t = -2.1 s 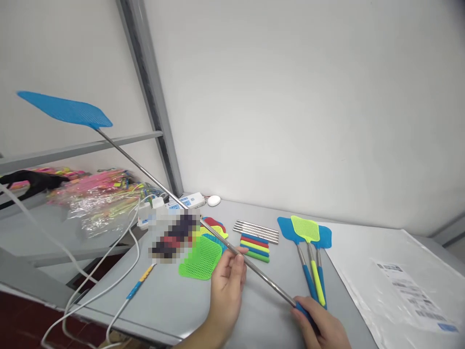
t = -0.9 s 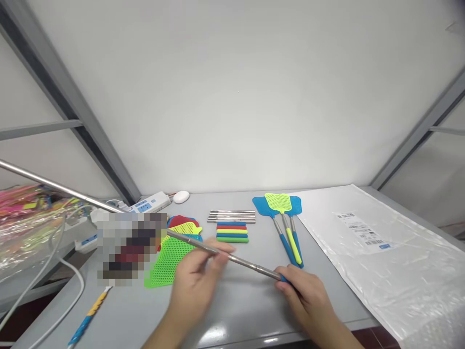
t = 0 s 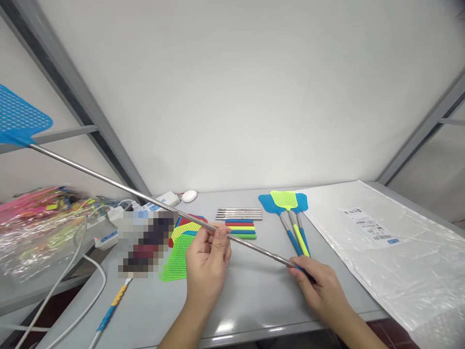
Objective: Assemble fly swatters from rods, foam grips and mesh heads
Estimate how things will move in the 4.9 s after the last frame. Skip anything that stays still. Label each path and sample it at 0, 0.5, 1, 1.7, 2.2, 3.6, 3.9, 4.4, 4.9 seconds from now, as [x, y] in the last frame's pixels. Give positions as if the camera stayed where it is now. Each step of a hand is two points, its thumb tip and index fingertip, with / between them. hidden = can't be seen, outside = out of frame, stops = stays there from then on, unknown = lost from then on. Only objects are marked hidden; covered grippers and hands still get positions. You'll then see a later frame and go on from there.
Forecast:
blue telescopic fly swatter: [156, 203] [172, 202] [173, 214] [224, 238] [231, 233] [321, 217] [316, 221] stops
left hand: [222, 228]/[227, 232] [252, 239]/[255, 239] [189, 211]/[197, 219] [252, 249]/[257, 248] unknown
right hand: [294, 269]/[288, 266] [292, 269]/[286, 270] [289, 270]/[284, 270] [286, 268]/[281, 268] [287, 268]/[283, 265] [319, 224]/[319, 226] [314, 226]/[316, 221] [316, 229]/[316, 221] [316, 231]/[317, 222]

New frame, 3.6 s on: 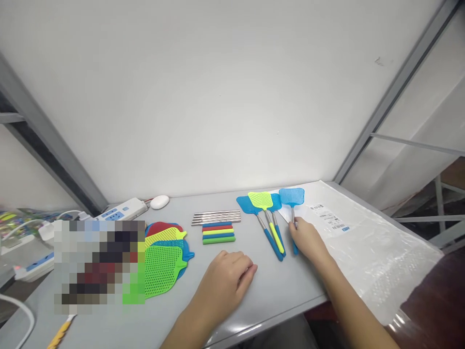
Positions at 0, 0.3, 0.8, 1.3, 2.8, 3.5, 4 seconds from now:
blue telescopic fly swatter: [293, 215] [289, 220] [288, 220] [289, 220] [285, 227] stops
telescopic metal rod: hidden hidden hidden hidden [217, 215] [228, 179] [265, 224]
green foam grip: [219, 240] [219, 240] [219, 240] [219, 240] [215, 244] [233, 258] [234, 275]
left hand: [252, 266]/[250, 279] [251, 268]/[249, 280] [249, 266]/[246, 278] [248, 265]/[245, 277] [216, 258]/[216, 246] [232, 263]/[238, 252] [240, 268]/[243, 265]
right hand: [292, 222]/[292, 223] [288, 225]/[289, 220] [289, 227]/[289, 219] [289, 228]/[290, 220] [213, 214]/[214, 215] [227, 178]/[223, 180] [257, 222]/[260, 224]

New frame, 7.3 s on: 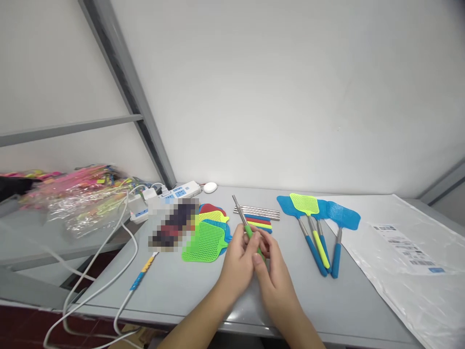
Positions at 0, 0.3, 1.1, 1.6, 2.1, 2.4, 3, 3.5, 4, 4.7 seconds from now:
telescopic metal rod: [240, 213] [226, 209] [159, 230] [205, 225] [256, 244] [250, 241] [257, 245] [267, 251] [267, 252] [262, 257]
green foam grip: [253, 240] [233, 241] [176, 255] [202, 257] [244, 266] [244, 266] [243, 265] [246, 270] [245, 273] hidden
green mesh swatter head: [205, 242] [205, 242] [205, 246] [231, 253] [266, 269] [265, 275] [273, 271] [312, 232] [320, 233] [304, 224]
blue mesh swatter head: [223, 231] [223, 231] [223, 231] [222, 233] [228, 241] stops
left hand: [260, 233]/[259, 237] [222, 218]/[238, 232] [164, 232]/[179, 248] [204, 230]/[208, 256] [246, 250]/[246, 277] [241, 251]/[242, 276] [251, 258]/[246, 276] [258, 264]/[258, 277] [257, 264]/[258, 277] [254, 266]/[257, 277]
right hand: [256, 254]/[256, 232] [246, 263]/[241, 245] [219, 248]/[226, 250] [247, 260]/[252, 267] [263, 263]/[274, 248] [260, 271]/[274, 255] [268, 251]/[279, 249] [325, 231]/[321, 225] [330, 240]/[333, 237] [297, 231]/[302, 254]

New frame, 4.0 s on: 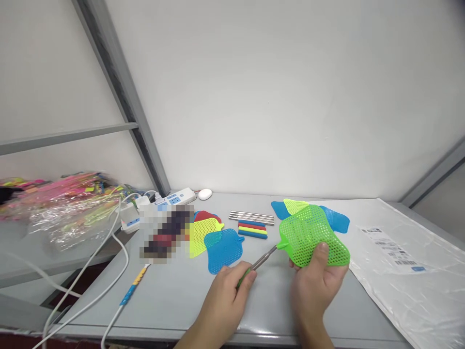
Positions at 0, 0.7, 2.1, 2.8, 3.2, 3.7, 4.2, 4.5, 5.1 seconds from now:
telescopic metal rod: [263, 259] [258, 263] [301, 273] [298, 284] [303, 278] [307, 275] [310, 275] [316, 275] [317, 266]
green foam grip: [242, 281] hidden hidden [269, 339] [261, 339] [252, 338] hidden hidden hidden
green mesh swatter head: [312, 238] [296, 229] [338, 243] [337, 229] [349, 243] [357, 243] [387, 243] [417, 248] [438, 244]
left hand: [254, 271]/[255, 285] [250, 274]/[253, 285] [303, 276]/[303, 288] [304, 266]/[313, 293] [307, 280]/[301, 303] [307, 275]/[306, 301] [298, 281]/[288, 303] [289, 286]/[277, 307] [277, 281]/[263, 298]
right hand: [322, 244]/[325, 241] [291, 237]/[297, 259] [314, 248]/[300, 259] [316, 239]/[305, 240] [322, 246]/[309, 245] [318, 251]/[306, 254] [341, 255]/[330, 262] [363, 253]/[349, 258] [343, 254]/[329, 264]

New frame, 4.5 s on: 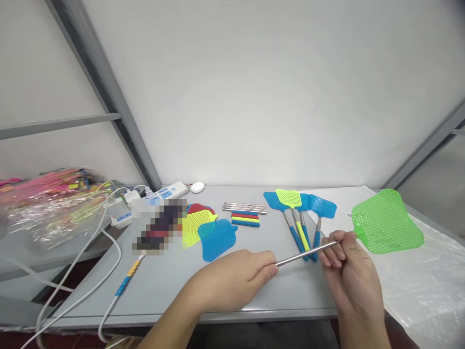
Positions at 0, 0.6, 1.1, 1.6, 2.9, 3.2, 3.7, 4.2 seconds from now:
telescopic metal rod: [302, 255] [302, 247] [292, 248] [318, 250] [329, 246] [332, 247] [348, 237] [351, 241]
green mesh swatter head: [386, 222] [402, 217] [407, 218] [457, 231] outside outside hidden hidden
left hand: [276, 266]/[266, 286] [266, 262]/[252, 279] [262, 257]/[251, 274] [258, 255]/[245, 272] [222, 273]/[208, 290] [206, 277]/[193, 296] [243, 272]/[236, 281] [226, 273]/[215, 285]
right hand: [343, 233]/[332, 239] [326, 235]/[314, 244] [306, 238]/[295, 246] [354, 238]/[340, 245] [368, 226]/[359, 235] [377, 222]/[365, 230] [283, 249]/[273, 254] [317, 245]/[307, 248]

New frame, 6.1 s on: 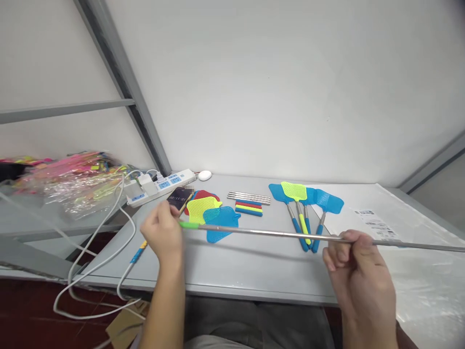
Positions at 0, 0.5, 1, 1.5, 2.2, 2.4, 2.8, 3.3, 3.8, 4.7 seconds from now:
telescopic metal rod: [341, 239] [329, 233] [282, 239] [261, 248] [282, 241] [277, 239] [263, 239] [271, 233] [286, 224] [318, 206]
green foam grip: [185, 224] [237, 251] [213, 245] [221, 252] [252, 249] [245, 244] [231, 244] [240, 240] [274, 253] [317, 225]
green mesh swatter head: hidden [429, 206] [371, 232] [319, 243] [336, 231] [325, 231] [318, 231] [318, 219] [309, 185] [323, 186]
left hand: [168, 205]/[180, 214] [229, 237]/[231, 255] [218, 239]/[215, 249] [222, 238]/[214, 258] [256, 251]/[252, 256] [248, 248]/[246, 250] [237, 245]/[235, 249] [245, 240]/[243, 245] [280, 247]/[279, 256] [318, 216]/[313, 221]
right hand: [356, 236]/[342, 240] [296, 237]/[283, 245] [340, 227]/[325, 233] [291, 236]/[274, 230] [300, 229]/[280, 223] [336, 231]/[316, 217] [316, 231]/[318, 219] [298, 228]/[292, 224] [281, 226]/[281, 241] [335, 233]/[323, 232]

